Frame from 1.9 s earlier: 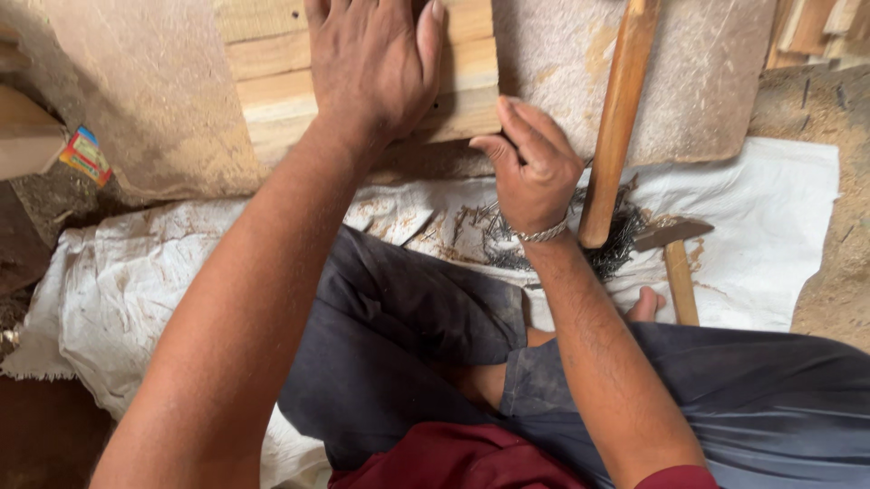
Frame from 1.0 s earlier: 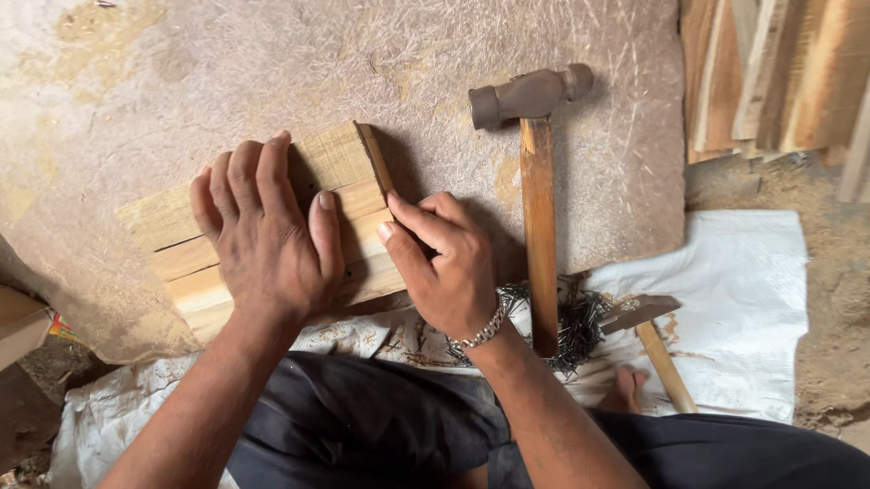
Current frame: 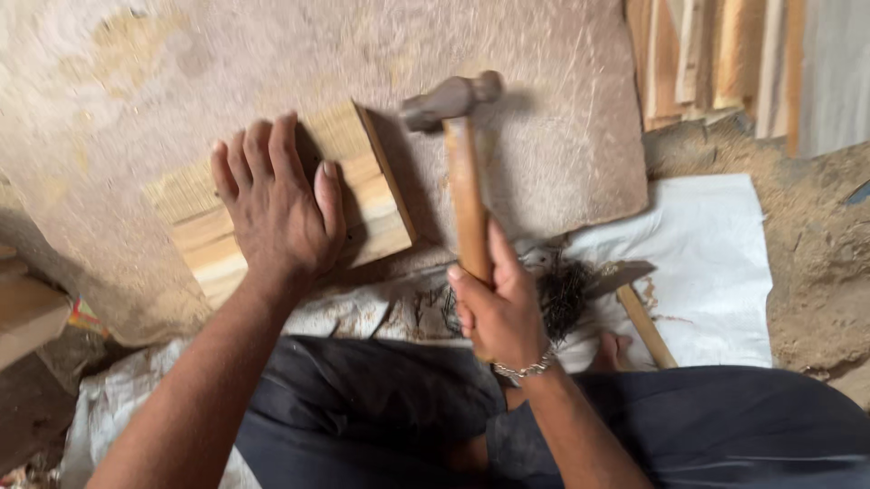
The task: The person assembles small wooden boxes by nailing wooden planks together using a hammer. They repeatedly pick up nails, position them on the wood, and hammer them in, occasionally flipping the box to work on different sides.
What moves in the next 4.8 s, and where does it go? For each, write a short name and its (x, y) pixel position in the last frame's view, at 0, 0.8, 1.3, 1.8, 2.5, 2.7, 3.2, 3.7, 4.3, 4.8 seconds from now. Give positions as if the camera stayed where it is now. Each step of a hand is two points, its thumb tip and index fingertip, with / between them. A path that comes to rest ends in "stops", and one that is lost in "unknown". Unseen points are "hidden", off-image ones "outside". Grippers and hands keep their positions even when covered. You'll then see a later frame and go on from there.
wooden plank box: (279, 201) (279, 203) (281, 201) (296, 202) (294, 196) (293, 195) (294, 195) (298, 193) (277, 215) (274, 210)
small dark nail: hidden hidden hidden hidden hidden hidden hidden (484, 313) (337, 122) (343, 138)
left hand: (326, 166)/(283, 112) (327, 169)/(287, 117) (339, 157)/(293, 104) (426, 312)/(418, 288) (487, 314)/(487, 303) (484, 315)/(482, 302) (481, 327)/(488, 308) (469, 323)/(482, 308) (338, 121)/(332, 106) (339, 140)/(332, 134)
right hand: (450, 270)/(475, 201) (454, 269)/(476, 211) (376, 192)/(356, 135) (396, 180)/(373, 120) (390, 183)/(380, 123) (393, 187)/(381, 125) (390, 182)/(381, 125) (391, 178)/(382, 124) (397, 179)/(371, 169) (388, 195)/(395, 165)

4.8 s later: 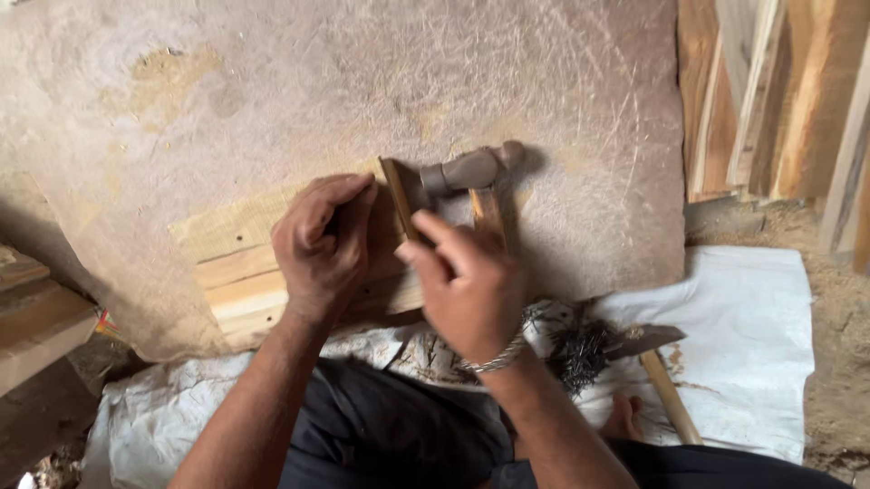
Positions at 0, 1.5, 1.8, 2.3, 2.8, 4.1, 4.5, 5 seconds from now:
ball-peen hammer with wooden handle: (489, 231) (494, 227) (497, 200) (464, 197) (532, 222) (531, 205) (540, 194) (536, 231)
small dark nail: (372, 186) (406, 164) (410, 157) hidden hidden hidden hidden hidden
left hand: (368, 188)/(361, 183) (420, 163)/(338, 91) (412, 159)/(331, 87) (385, 153)/(340, 95) (377, 146)/(332, 91) (496, 335)/(504, 313) (511, 334)/(507, 329) (394, 259)/(407, 252)
right hand: (413, 245)/(422, 215) (486, 346)/(518, 281) (518, 317)/(547, 241) (489, 299)/(503, 238) (520, 312)/(562, 254) (515, 264)/(551, 215) (522, 258)/(557, 207) (518, 293)/(556, 240)

